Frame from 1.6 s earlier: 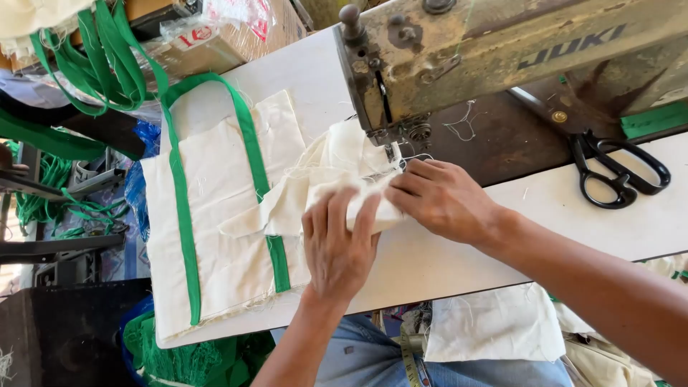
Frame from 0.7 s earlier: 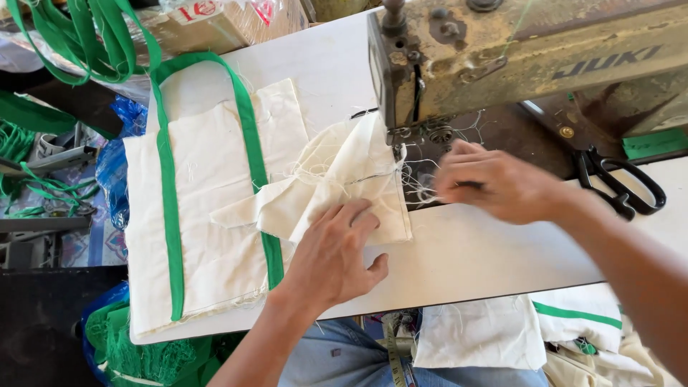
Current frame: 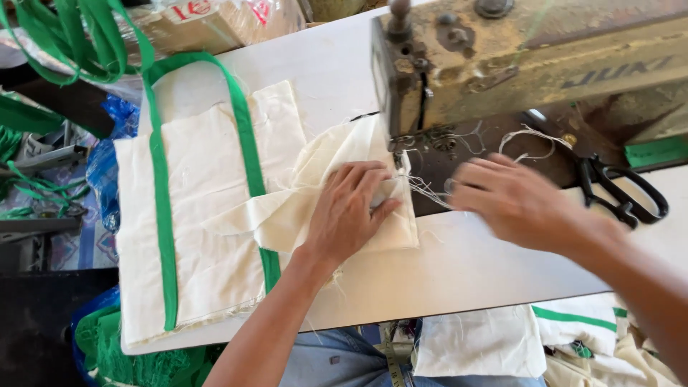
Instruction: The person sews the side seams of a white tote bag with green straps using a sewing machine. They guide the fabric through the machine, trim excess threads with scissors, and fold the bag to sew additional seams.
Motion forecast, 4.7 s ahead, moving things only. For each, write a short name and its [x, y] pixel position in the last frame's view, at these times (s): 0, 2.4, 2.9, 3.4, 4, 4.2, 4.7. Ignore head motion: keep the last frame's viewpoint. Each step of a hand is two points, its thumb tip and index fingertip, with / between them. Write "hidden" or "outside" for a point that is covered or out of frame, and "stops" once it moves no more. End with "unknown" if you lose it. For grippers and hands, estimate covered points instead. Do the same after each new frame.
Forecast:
white fabric strip: [323, 191] [329, 188] [329, 183] [326, 181] [329, 180] stops
left hand: [399, 199]/[388, 180] [399, 199]/[391, 173] [399, 192]/[400, 184] [398, 196]/[399, 179] [397, 196]/[400, 180] [401, 199]/[402, 185] [401, 196]/[406, 182]

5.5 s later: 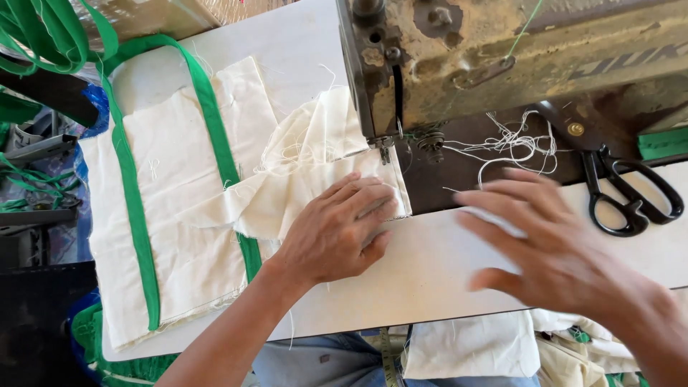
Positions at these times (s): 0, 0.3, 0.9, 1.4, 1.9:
white fabric strip: [312, 177] [309, 174] [307, 167] [301, 152] [298, 137]
left hand: [385, 228]/[391, 207] [382, 245]/[393, 210] [376, 243]/[389, 210] [369, 220]/[380, 193] [365, 200]/[377, 176]
right hand: [468, 289]/[461, 220] [423, 271]/[394, 205] [427, 262]/[395, 202] unknown

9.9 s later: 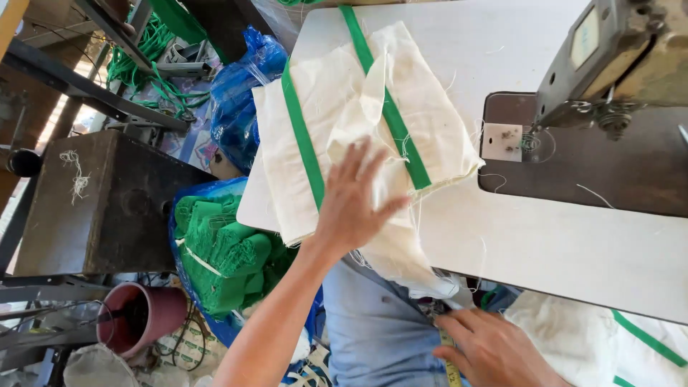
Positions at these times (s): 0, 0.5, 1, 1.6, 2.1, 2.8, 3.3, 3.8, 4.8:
white fabric strip: [382, 215] [353, 184] [388, 187] [396, 219] [349, 222] [344, 296] [328, 308] outside [480, 233]
white tote bag panel with green strap: [360, 129] [348, 120] [389, 181] [416, 204] stops
left hand: [411, 200]/[385, 151] [363, 121]/[342, 95] [412, 197]/[393, 154] [417, 168]/[408, 166] [321, 135]/[305, 162] [258, 232]/[266, 129] [172, 284]/[176, 175] unknown

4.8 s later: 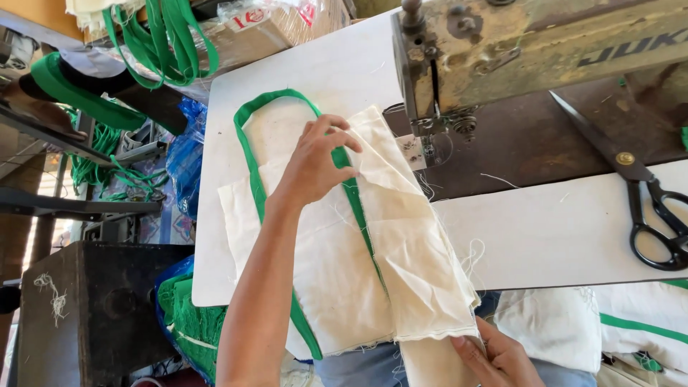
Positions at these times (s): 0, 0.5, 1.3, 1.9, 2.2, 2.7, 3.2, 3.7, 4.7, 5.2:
white fabric strip: [414, 247] [415, 255] [351, 284] [399, 254] [404, 244] [406, 243] [402, 239] [403, 231] [404, 240] [405, 239]
left hand: [349, 171]/[359, 156] [371, 184]/[376, 177] [279, 191]/[269, 184] [351, 116]/[346, 131] [373, 107]/[356, 123] [366, 117]/[366, 114] [379, 133]/[375, 120] [377, 133]/[362, 119] [389, 157]/[374, 120] [417, 221]/[406, 177]
right hand: [456, 339]/[449, 311] [455, 345]/[446, 327] [457, 367]/[444, 367] [458, 362]/[445, 345] [455, 342]/[446, 346] [458, 331]/[448, 319] [461, 336]/[463, 312] [457, 324]/[468, 285] [476, 321]/[482, 300] [460, 195]/[456, 169]

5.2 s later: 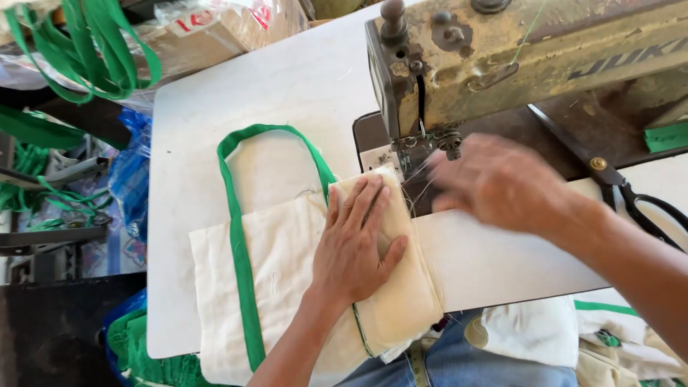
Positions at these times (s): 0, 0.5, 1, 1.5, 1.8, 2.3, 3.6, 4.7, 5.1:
white fabric strip: [392, 258] [392, 255] [391, 251] [401, 249] [403, 252] [407, 251] [403, 256] [402, 253] [401, 250]
left hand: [404, 237]/[388, 190] [412, 239]/[394, 190] [412, 238]/[397, 190] [418, 237]/[403, 189] [422, 244]/[408, 195] [427, 245]/[412, 197] [426, 248]/[410, 195] [425, 249]/[413, 184] [425, 244]/[412, 183]
right hand: [445, 206]/[438, 178] [430, 161]/[436, 159] [442, 181]/[418, 161] [428, 179]/[422, 173] [424, 180]/[413, 170] [422, 173]/[450, 187] [434, 185]/[409, 173] [435, 189]/[407, 181] [436, 183]/[408, 174]

